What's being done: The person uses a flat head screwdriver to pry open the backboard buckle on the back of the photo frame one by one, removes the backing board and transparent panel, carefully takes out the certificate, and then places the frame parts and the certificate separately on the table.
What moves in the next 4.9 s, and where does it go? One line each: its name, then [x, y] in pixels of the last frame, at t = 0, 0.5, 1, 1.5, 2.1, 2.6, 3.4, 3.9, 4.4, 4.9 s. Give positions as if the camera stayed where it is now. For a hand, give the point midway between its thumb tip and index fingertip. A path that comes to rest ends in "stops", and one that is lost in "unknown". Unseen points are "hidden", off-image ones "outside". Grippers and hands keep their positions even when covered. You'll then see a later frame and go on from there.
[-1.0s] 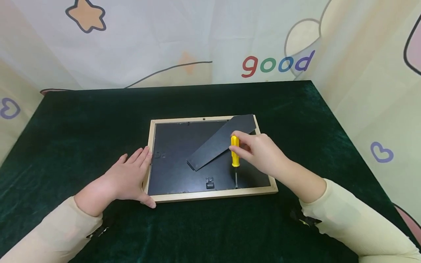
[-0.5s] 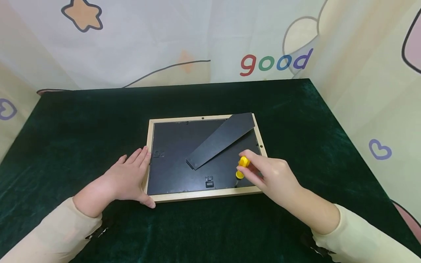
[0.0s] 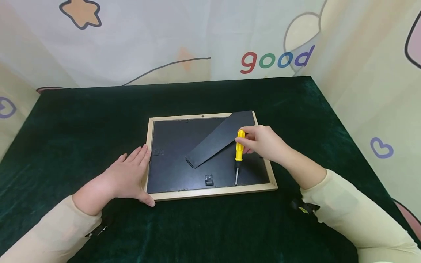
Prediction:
yellow-handled flat head screwdriver: [239, 155] [239, 163] [245, 174] [250, 171] [215, 133] [196, 135] [195, 133] [195, 132] [198, 126] [199, 129]
right hand: [238, 143] [238, 152] [244, 168] [251, 164] [223, 139] [207, 143] [205, 144] [204, 140] [207, 131] [208, 133]

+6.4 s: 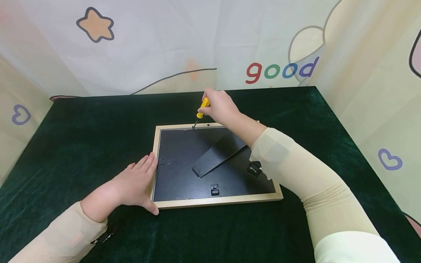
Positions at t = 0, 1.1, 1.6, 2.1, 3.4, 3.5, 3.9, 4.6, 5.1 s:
yellow-handled flat head screwdriver: [201, 113] [236, 116] [244, 124] [242, 131] [238, 130] [237, 128] [238, 131] [242, 131] [245, 125]
right hand: [206, 109] [239, 116] [246, 127] [244, 134] [246, 137] [246, 135] [248, 137] [251, 139] [248, 129]

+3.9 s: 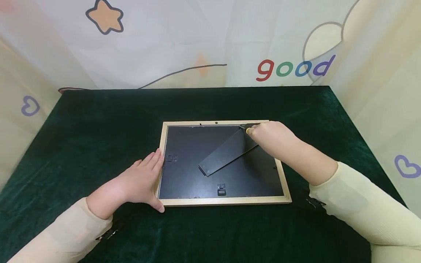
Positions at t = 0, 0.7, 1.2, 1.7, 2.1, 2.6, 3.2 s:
yellow-handled flat head screwdriver: [248, 131] [252, 131] [255, 125] [259, 114] [261, 113] [263, 113] [269, 106]
right hand: [258, 137] [261, 139] [258, 128] [261, 115] [264, 112] [265, 111] [273, 101]

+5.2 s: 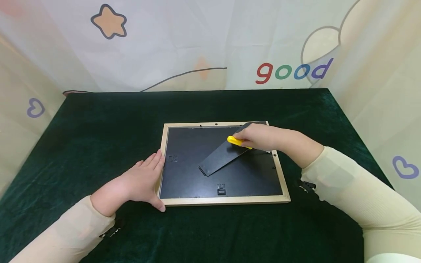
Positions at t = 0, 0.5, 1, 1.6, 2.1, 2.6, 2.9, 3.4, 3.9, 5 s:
yellow-handled flat head screwdriver: [243, 145] [249, 142] [261, 140] [277, 135] [276, 135] [269, 149] [261, 153] [271, 151] [276, 149] [296, 147]
right hand: [239, 143] [244, 141] [258, 138] [275, 131] [275, 132] [265, 145] [258, 151] [269, 148] [275, 143] [294, 137]

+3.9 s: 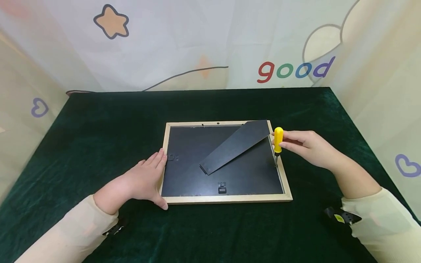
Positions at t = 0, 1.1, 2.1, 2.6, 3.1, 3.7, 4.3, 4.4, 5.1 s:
yellow-handled flat head screwdriver: [278, 147] [298, 145] [314, 186] stops
right hand: [276, 141] [296, 135] [306, 168] [305, 163] [303, 162] [283, 141] [262, 131] stops

